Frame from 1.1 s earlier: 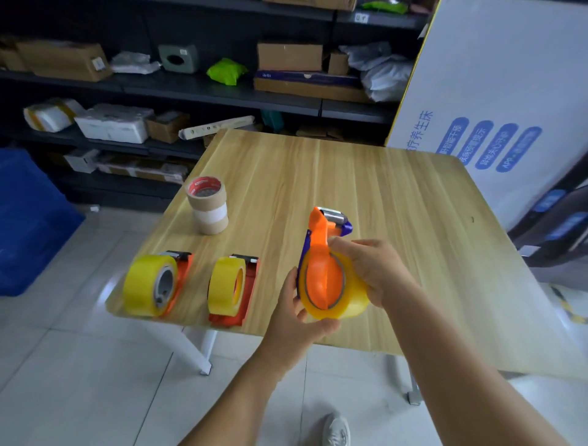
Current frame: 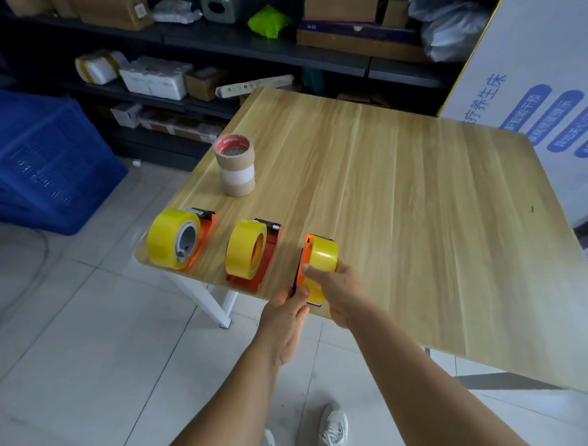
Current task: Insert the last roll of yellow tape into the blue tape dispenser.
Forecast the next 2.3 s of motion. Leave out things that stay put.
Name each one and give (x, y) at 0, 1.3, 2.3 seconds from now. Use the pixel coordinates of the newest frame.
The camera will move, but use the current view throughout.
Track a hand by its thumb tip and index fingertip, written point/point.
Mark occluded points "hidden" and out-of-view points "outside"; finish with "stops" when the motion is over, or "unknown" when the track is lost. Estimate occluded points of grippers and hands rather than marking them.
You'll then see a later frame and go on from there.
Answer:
left hand: (310, 288)/(312, 275) (310, 266)/(302, 253) (308, 251)/(292, 228)
right hand: (300, 269)/(305, 263) (293, 260)/(297, 256) (323, 233)/(338, 235)

